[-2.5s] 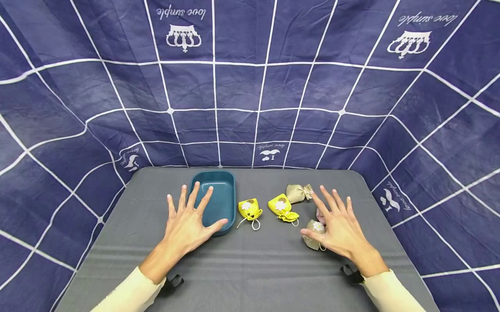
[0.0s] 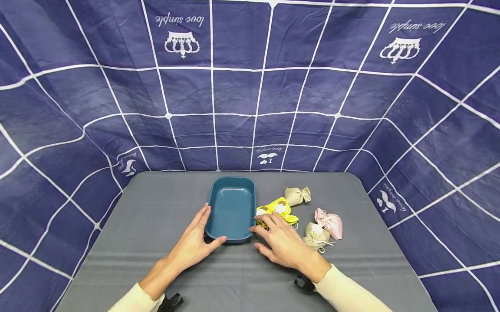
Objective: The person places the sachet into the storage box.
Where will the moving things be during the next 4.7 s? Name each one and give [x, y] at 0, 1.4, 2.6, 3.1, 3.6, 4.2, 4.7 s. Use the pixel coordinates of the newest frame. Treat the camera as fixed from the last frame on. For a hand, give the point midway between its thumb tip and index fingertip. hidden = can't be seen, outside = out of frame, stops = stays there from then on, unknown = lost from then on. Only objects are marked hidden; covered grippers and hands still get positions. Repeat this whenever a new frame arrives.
yellow drawstring sachet: [265, 215] [263, 219] [266, 218] [269, 213] [268, 202] [257, 193] [243, 184]
right hand: [249, 241] [258, 223] [265, 220] [269, 212] [270, 200] [256, 191] [240, 180]

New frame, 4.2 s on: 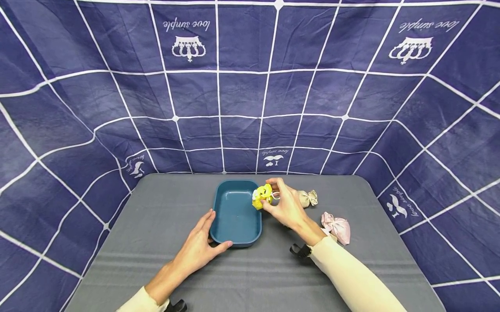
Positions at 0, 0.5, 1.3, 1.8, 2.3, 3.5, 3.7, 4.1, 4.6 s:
yellow drawstring sachet: [263, 196] [249, 186] [233, 186] [227, 193] stops
right hand: [262, 193] [246, 183] [228, 182] [220, 186] [225, 189] [270, 199] [276, 204] [281, 212] [281, 214]

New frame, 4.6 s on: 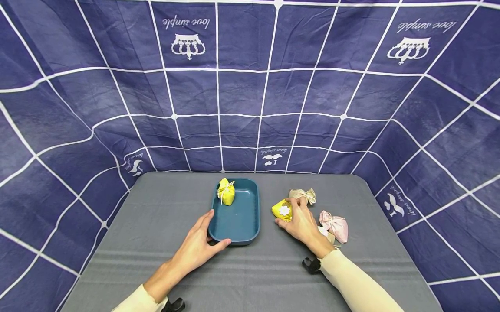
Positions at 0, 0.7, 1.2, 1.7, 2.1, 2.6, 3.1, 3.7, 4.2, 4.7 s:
yellow drawstring sachet: [283, 210] [282, 208] [281, 208] [277, 205] [276, 204] [274, 201] [270, 191] [255, 187] [246, 188] [243, 195]
right hand: [280, 212] [281, 210] [280, 209] [275, 206] [274, 204] [273, 201] [269, 191] [253, 186] [242, 187] [239, 189]

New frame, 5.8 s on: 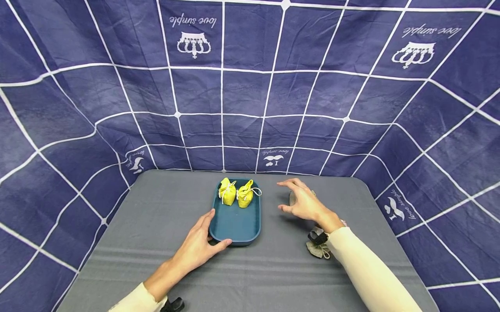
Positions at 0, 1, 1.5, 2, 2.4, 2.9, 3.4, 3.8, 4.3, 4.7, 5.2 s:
beige drawstring sachet: [295, 198] [297, 200] [296, 199] [293, 199] [291, 198] [284, 195] [272, 194] [260, 195] [243, 196] [232, 196] [227, 199]
right hand: [276, 197] [291, 202] [290, 202] [287, 201] [287, 199] [278, 195] [267, 195] [253, 196] [237, 197] [228, 199] [222, 202]

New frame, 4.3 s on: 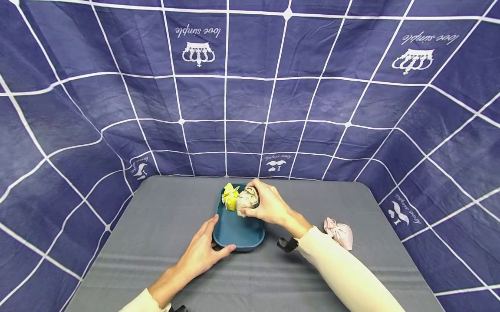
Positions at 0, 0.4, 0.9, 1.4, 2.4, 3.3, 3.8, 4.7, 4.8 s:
beige drawstring sachet: [248, 200] [237, 201] [231, 203] [227, 207] [228, 216] stops
right hand: [241, 202] [232, 203] [226, 207] [221, 209] [243, 210] [285, 215] [309, 218] [338, 235] [337, 236]

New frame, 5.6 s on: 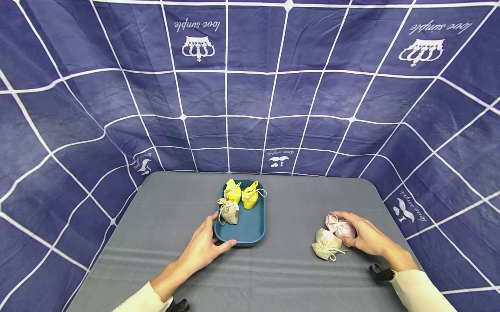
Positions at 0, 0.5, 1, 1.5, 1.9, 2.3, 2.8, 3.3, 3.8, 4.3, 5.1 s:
pink drawstring sachet: [341, 227] [341, 225] [339, 217] [336, 211] [330, 209] [322, 209] [308, 209] [288, 208] [270, 206] [257, 204] [244, 207]
right hand: [336, 230] [337, 227] [336, 218] [333, 212] [326, 208] [316, 206] [300, 204] [282, 204] [266, 203] [254, 201] [241, 202]

